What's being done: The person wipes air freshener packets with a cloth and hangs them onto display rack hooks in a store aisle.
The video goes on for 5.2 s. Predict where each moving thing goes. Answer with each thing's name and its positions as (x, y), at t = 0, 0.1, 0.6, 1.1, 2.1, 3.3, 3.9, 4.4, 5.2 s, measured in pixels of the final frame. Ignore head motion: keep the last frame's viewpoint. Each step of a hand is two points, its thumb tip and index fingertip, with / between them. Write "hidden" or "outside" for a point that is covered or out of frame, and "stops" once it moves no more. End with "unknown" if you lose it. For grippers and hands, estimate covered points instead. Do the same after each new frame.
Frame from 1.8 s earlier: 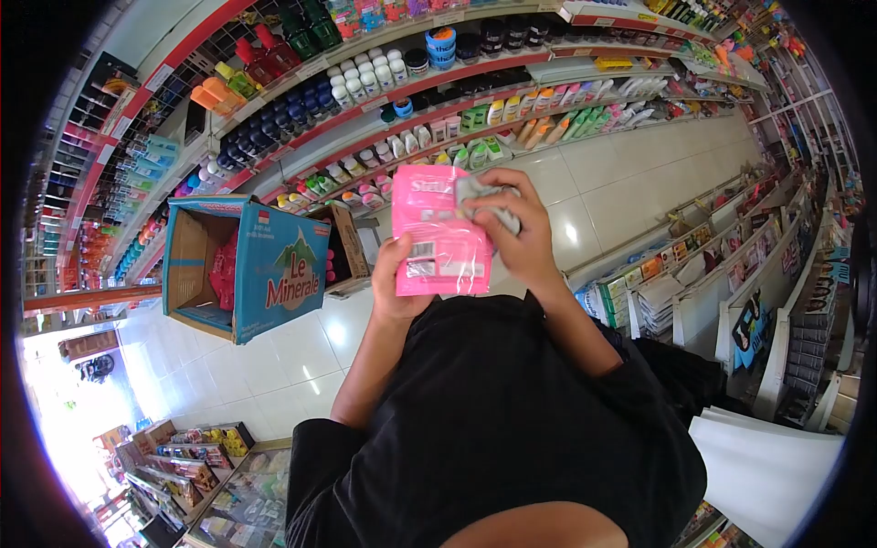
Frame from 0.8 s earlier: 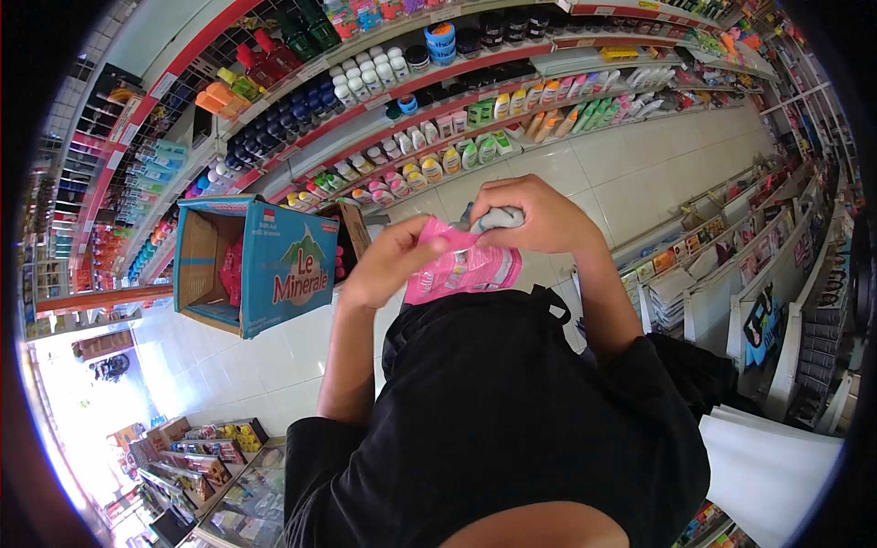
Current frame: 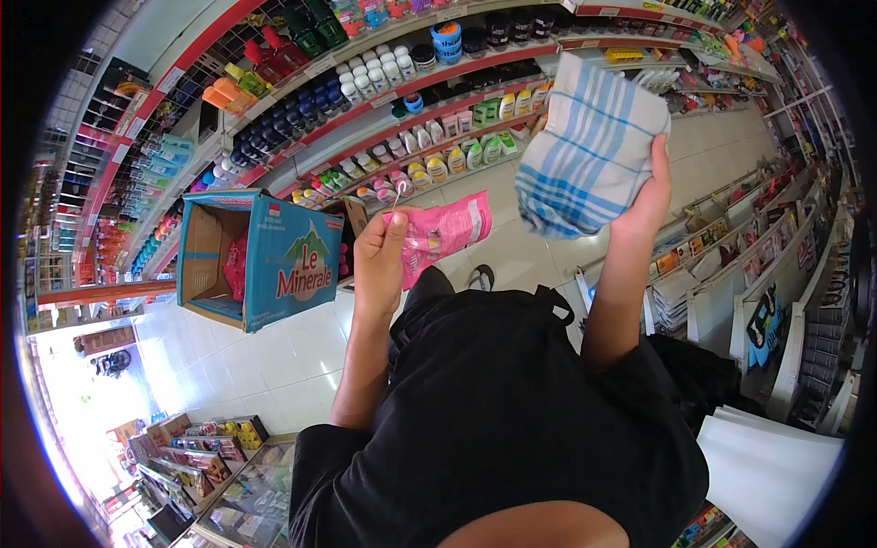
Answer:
pink Stella air freshener packet: (441, 233) (443, 230) (447, 246) (452, 237) (423, 228) (437, 249) (426, 263) (402, 241) (351, 254)
blue and white plaid cloth: (589, 148) (563, 180) (476, 209) (534, 206) (462, 202) (478, 245) (466, 263) (488, 266) (383, 282)
left hand: (398, 214)/(418, 214) (397, 210)/(420, 208) (402, 216)/(430, 202) (400, 206)/(432, 200) (378, 210)/(405, 192) (420, 233)/(417, 223) (406, 236)/(413, 232) (354, 231)/(365, 226) (311, 222)/(344, 210)
right hand: (648, 132)/(639, 123) (615, 148)/(614, 138) (464, 225)/(478, 209) (530, 177)/(533, 174) (447, 212)/(443, 179) (472, 254)/(459, 244) (467, 279)/(449, 269) (472, 240)/(461, 204) (396, 287)/(370, 282)

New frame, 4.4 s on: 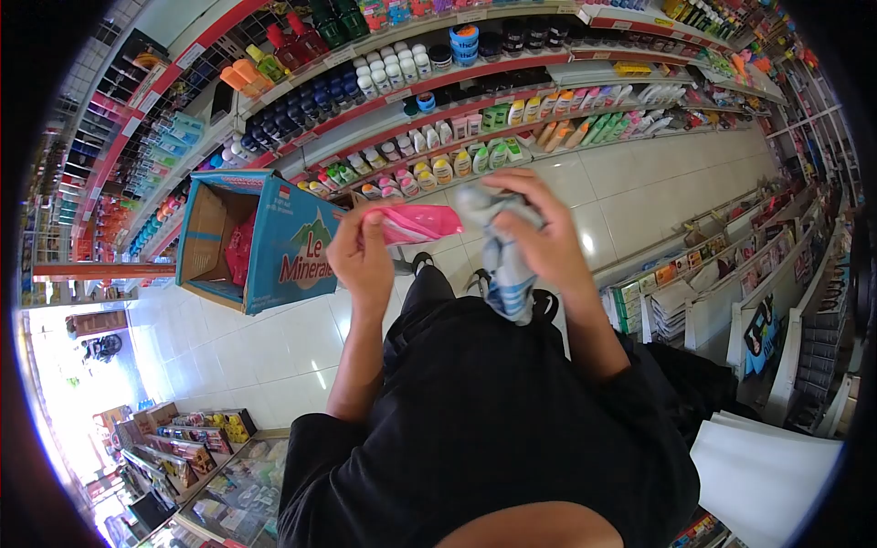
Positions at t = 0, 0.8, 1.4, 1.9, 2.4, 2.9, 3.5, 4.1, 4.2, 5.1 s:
pink Stella air freshener packet: (418, 223) (363, 237) (265, 249) (237, 227) (229, 224) (222, 229) (192, 232) (193, 231) (198, 224) (346, 80)
blue and white plaid cloth: (504, 249) (422, 262) (338, 247) (337, 239) (303, 257) (298, 271) (268, 206) (277, 218) (281, 220) (273, 224)
left hand: (371, 210)/(382, 207) (324, 202)/(359, 193) (233, 232)/(261, 222) (197, 232)/(221, 207) (229, 236)/(238, 217) (227, 240)/(228, 219) (174, 250)/(191, 228) (176, 249)/(189, 230) (179, 244)/(192, 226) (343, 118)/(343, 100)
right hand: (490, 223)/(481, 187) (408, 269)/(383, 261) (290, 211)/(290, 203) (309, 205)/(309, 190) (261, 262)/(255, 246) (258, 258)/(241, 247) (231, 211)/(219, 188) (249, 233)/(244, 204) (240, 229)/(237, 196) (314, 74)/(332, 56)

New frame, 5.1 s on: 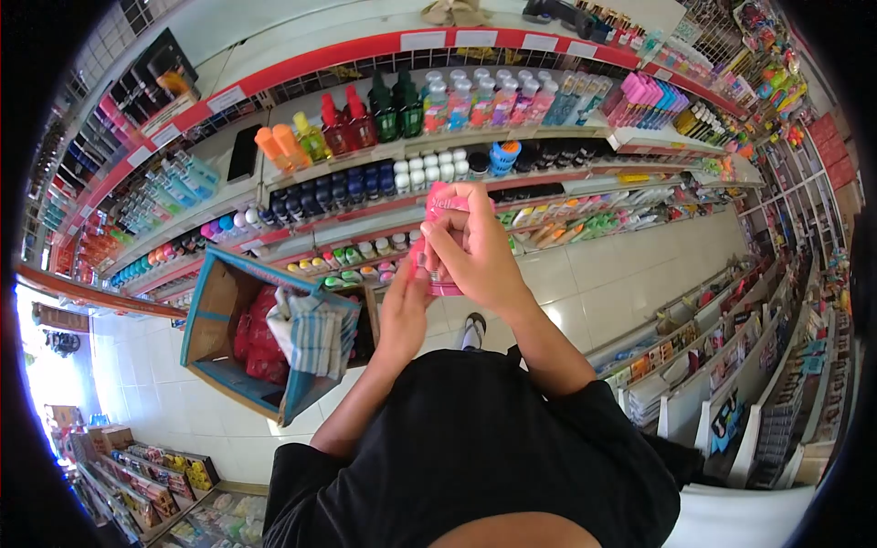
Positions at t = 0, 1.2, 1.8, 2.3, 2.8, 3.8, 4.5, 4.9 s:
pink Stella air freshener packet: (444, 233) (524, 187) (459, 174) (434, 185) (419, 169) (436, 183) (437, 155) (499, 187)
black barcode scanner: (559, 14) (559, 14) (559, 14) outside (517, 217) (560, 8) stops
left hand: (430, 269)/(422, 241) (531, 215)/(537, 201) (488, 217)/(455, 165) (473, 220)/(407, 169) (459, 204)/(398, 155) (459, 220)/(422, 172) (472, 205)/(479, 193) (511, 194)/(499, 166)
right hand: (425, 231)/(438, 206) (557, 185)/(541, 186) outside outside (513, 252)/(512, 229) (548, 6)/(555, 12) (455, 145)/(448, 131) (489, 167)/(487, 160)

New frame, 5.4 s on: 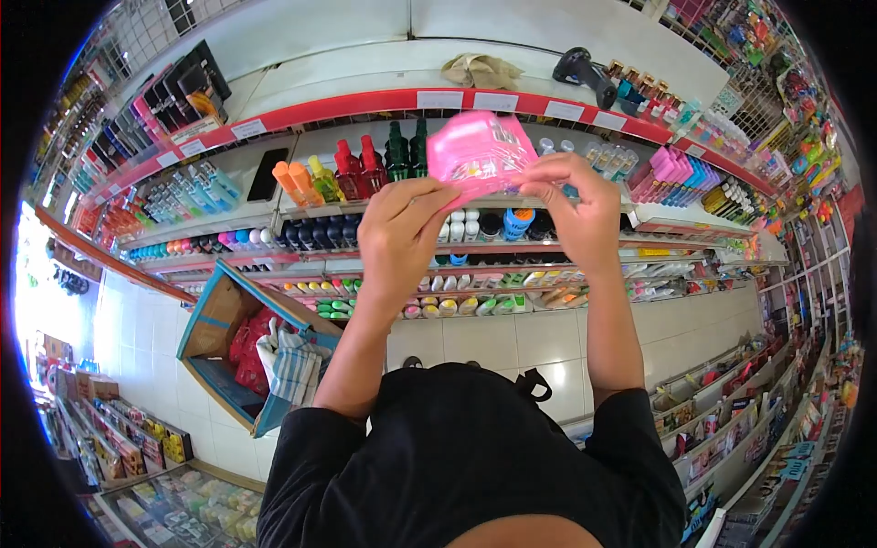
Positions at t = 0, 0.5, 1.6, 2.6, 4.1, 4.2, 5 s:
pink Stella air freshener packet: (481, 155) (490, 250) (562, 256) outside outside stops
left hand: (449, 203)/(449, 190) (449, 216)/(448, 211) (525, 189)/(519, 187) outside unknown
right hand: (525, 185)/(529, 175) (528, 207)/(533, 199) (548, 180)/(533, 163) unknown

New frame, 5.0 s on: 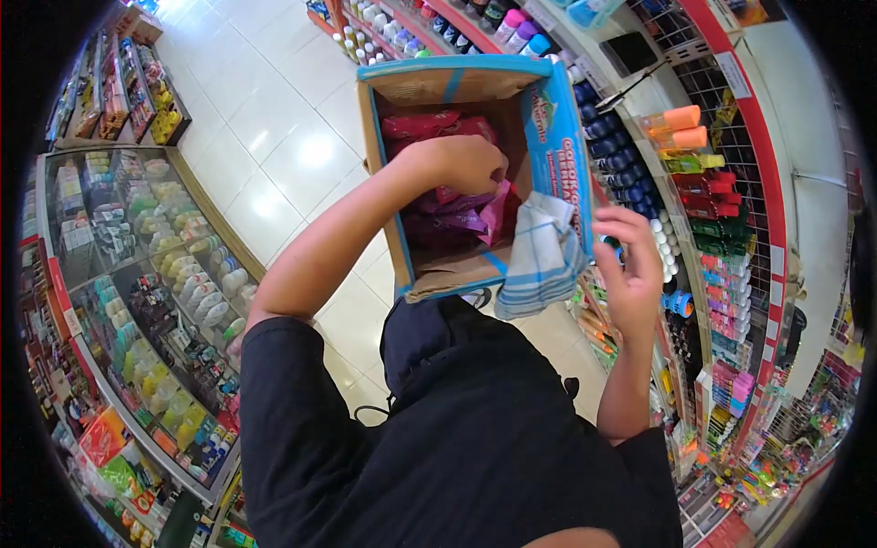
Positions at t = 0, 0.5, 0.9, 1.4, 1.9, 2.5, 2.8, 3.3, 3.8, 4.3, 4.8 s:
pink Stella air freshener packet: (491, 208) (486, 233) (512, 202) (686, 229) (661, 364) (651, 383) (658, 414) (686, 396) (684, 397) (668, 394) (652, 365)
beige cloth: (791, 269) (791, 269) (791, 269) (791, 269) (791, 269) (783, 370) (685, 396) (714, 404) (699, 390) (689, 375) (663, 361)
left hand: (494, 193)/(493, 179) (470, 229)/(474, 223) (497, 226)/(498, 216) (642, 233)/(664, 193) (668, 340)/(670, 333) (665, 347)/(662, 356) (691, 373)/(683, 366) (699, 374)/(698, 371) (693, 381)/(693, 372) (680, 376)/(677, 368) (667, 334)/(664, 341)
right hand: (601, 242)/(602, 229) (516, 198)/(514, 198) (531, 187)/(518, 181) (700, 280)/(695, 262) (808, 289)/(809, 287) (788, 383)/(792, 369) (669, 406)/(705, 383) (711, 398)/(722, 395) (706, 380)/(708, 382) (688, 369)/(688, 372) (675, 354)/(673, 358)

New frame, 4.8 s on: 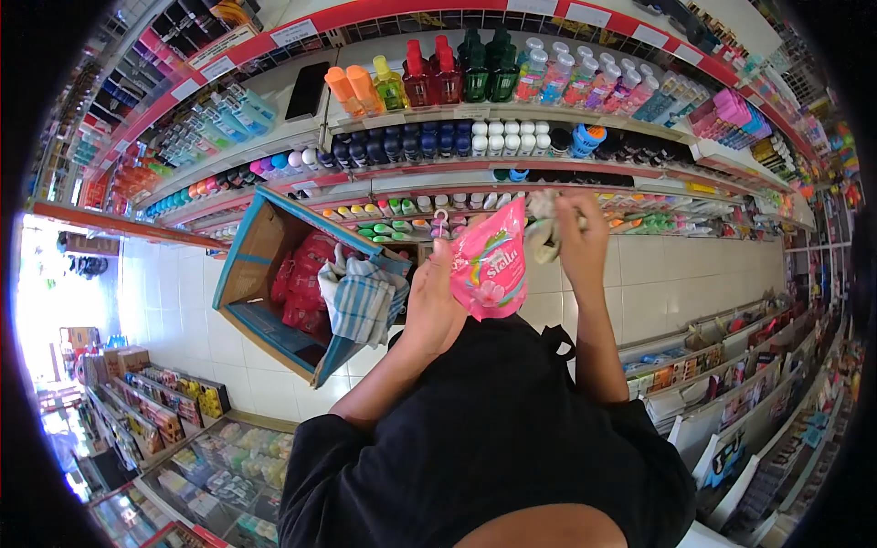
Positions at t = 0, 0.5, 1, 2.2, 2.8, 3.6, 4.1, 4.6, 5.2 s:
pink Stella air freshener packet: (489, 263) (422, 237) (392, 233) (454, 219) (478, 224) (464, 231) (436, 230) (473, 248) (527, 227)
beige cloth: (547, 226) (450, 307) (445, 300) (499, 255) (461, 266) (451, 281) (514, 274) (549, 235) (585, 209)
left hand: (441, 238)/(486, 228) (368, 213)/(410, 192) (332, 215)/(374, 191) (438, 253)/(441, 230) (449, 273)/(462, 258) (437, 267)/(456, 254) (384, 234)/(414, 217) (417, 244)/(456, 235) (485, 223)/(509, 222)
right hand: (550, 207)/(559, 209) (473, 323)/(449, 305) (466, 314)/(444, 302) (480, 276)/(502, 229) (437, 307)/(439, 259) (458, 312)/(451, 275) (529, 283)/(533, 246) (558, 248)/(555, 217) (595, 225)/(586, 198)

